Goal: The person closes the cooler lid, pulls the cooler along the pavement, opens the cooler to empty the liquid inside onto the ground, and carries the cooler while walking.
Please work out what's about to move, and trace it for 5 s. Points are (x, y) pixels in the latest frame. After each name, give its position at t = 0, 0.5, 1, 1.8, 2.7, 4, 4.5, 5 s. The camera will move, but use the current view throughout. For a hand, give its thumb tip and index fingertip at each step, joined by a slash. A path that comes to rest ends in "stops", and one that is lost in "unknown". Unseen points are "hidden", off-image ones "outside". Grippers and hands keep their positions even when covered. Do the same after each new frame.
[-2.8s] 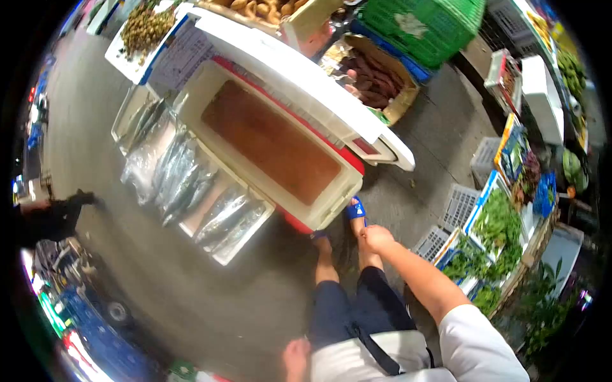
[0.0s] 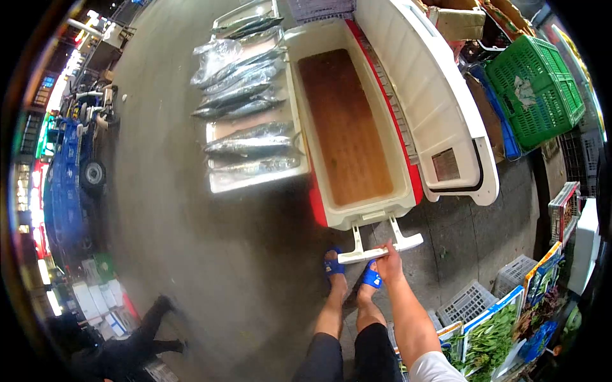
red and white wheeled cooler: hidden hidden (351, 128) (343, 121) (322, 100) stops

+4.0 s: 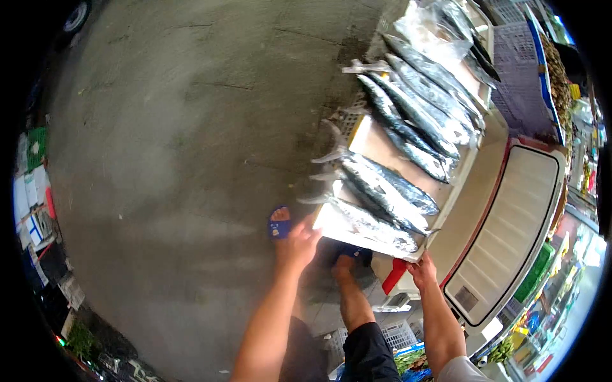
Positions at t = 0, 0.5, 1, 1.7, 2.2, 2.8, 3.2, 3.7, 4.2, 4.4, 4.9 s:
red and white wheeled cooler: (469, 196) (469, 196) (469, 196) (469, 196) (469, 196) (448, 239) (444, 242) (435, 265) (422, 289) (414, 294) (407, 287)
left hand: (320, 230)/(314, 217) (323, 235)/(318, 223) (323, 235)/(319, 225) (279, 320)/(260, 303) outside/(258, 378) outside/(272, 378) outside outside outside outside outside
right hand: (427, 250)/(421, 247) (431, 248)/(424, 245) (430, 249)/(424, 243) (395, 337)/(404, 329) (397, 319)/(399, 309) (396, 319)/(401, 313) (388, 321)/(391, 318) (380, 337)/(382, 333) (365, 352)/(368, 348) (356, 355)/(361, 350) (348, 346)/(350, 343)

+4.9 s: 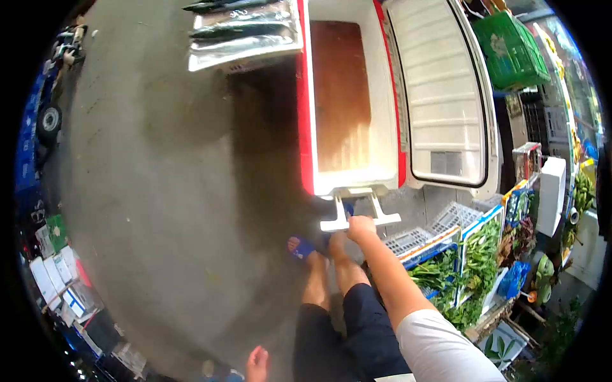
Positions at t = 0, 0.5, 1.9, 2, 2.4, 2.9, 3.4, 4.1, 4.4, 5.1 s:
red and white wheeled cooler: (347, 95) (351, 88) (351, 88) (352, 88) (352, 108) (350, 100) (367, 120) (355, 155) (350, 178) (316, 235)
left hand: (266, 353)/(262, 348) (296, 302)/(289, 295) (263, 328)/(255, 321) (262, 329)/(255, 322) (268, 292)/(261, 284) (342, 184)/(331, 177) (406, 224)/(387, 214) (347, 281)/(328, 269) (340, 310)/(323, 299) (271, 333)/(260, 316)
right hand: (349, 231)/(353, 226) (455, 197)/(464, 191) (338, 212)/(344, 187) (345, 225)/(351, 207) (344, 243)/(347, 223) (351, 226)/(350, 226) (357, 248)/(356, 248) (323, 290)/(324, 288) (312, 305)/(322, 290) (283, 346)/(287, 342)

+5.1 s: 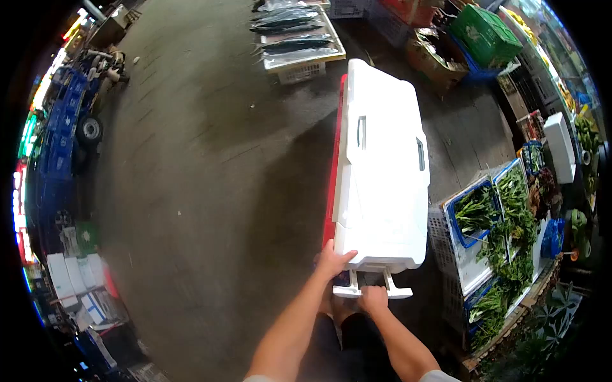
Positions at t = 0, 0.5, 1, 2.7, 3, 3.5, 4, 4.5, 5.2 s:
red and white wheeled cooler: (381, 167) (379, 182) (366, 190) outside outside outside outside outside outside
left hand: (357, 251)/(341, 243) (314, 290)/(302, 285) outside outside outside outside outside outside outside
right hand: (359, 297)/(363, 294) (365, 304)/(367, 301) (375, 292)/(381, 288) outside outside outside outside outside outside

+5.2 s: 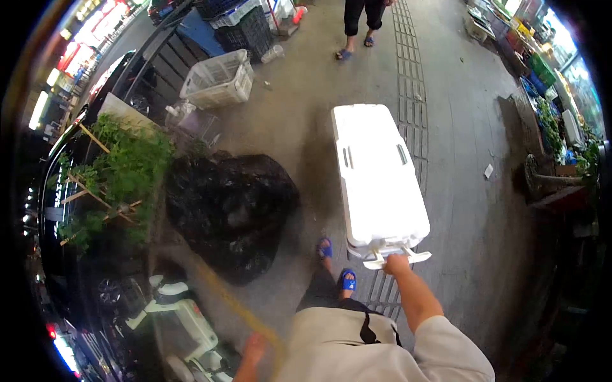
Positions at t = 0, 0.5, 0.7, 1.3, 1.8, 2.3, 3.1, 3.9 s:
red and white wheeled cooler: (380, 177) (387, 174) (397, 172) (404, 161) (403, 161) (407, 141) (395, 144) (399, 141)
left hand: (263, 338)/(264, 337) (288, 334)/(287, 330) (310, 325)/(309, 320) (379, 337)/(373, 338) (383, 308)/(378, 306) (365, 278)/(360, 278) (457, 271)/(449, 278) (452, 287)/(444, 292)
right hand: (387, 265)/(390, 262) (410, 264)/(411, 261) (423, 254)/(423, 251) (437, 237)/(436, 232) (441, 235)/(443, 231) (448, 208)/(448, 207) (442, 187)/(441, 186) (443, 180)/(442, 177)

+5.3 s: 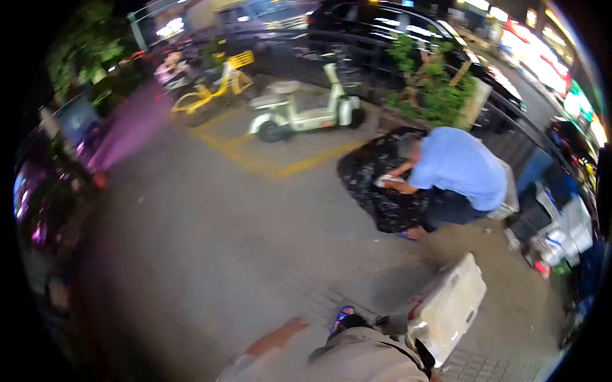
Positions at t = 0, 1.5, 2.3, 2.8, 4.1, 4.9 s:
red and white wheeled cooler: (447, 308) (466, 315) (476, 303) (491, 282) (508, 269) (496, 265)
left hand: (310, 326)/(305, 321) (398, 301)/(395, 298) (393, 317)/(388, 315) (411, 283)/(409, 279) (458, 297)/(453, 293) (491, 254)/(485, 260)
right hand: (407, 342)/(408, 341) (421, 347)/(421, 348) (432, 329)/(430, 329) (455, 321)/(454, 324) (491, 316)/(490, 316) (482, 321)/(481, 322)

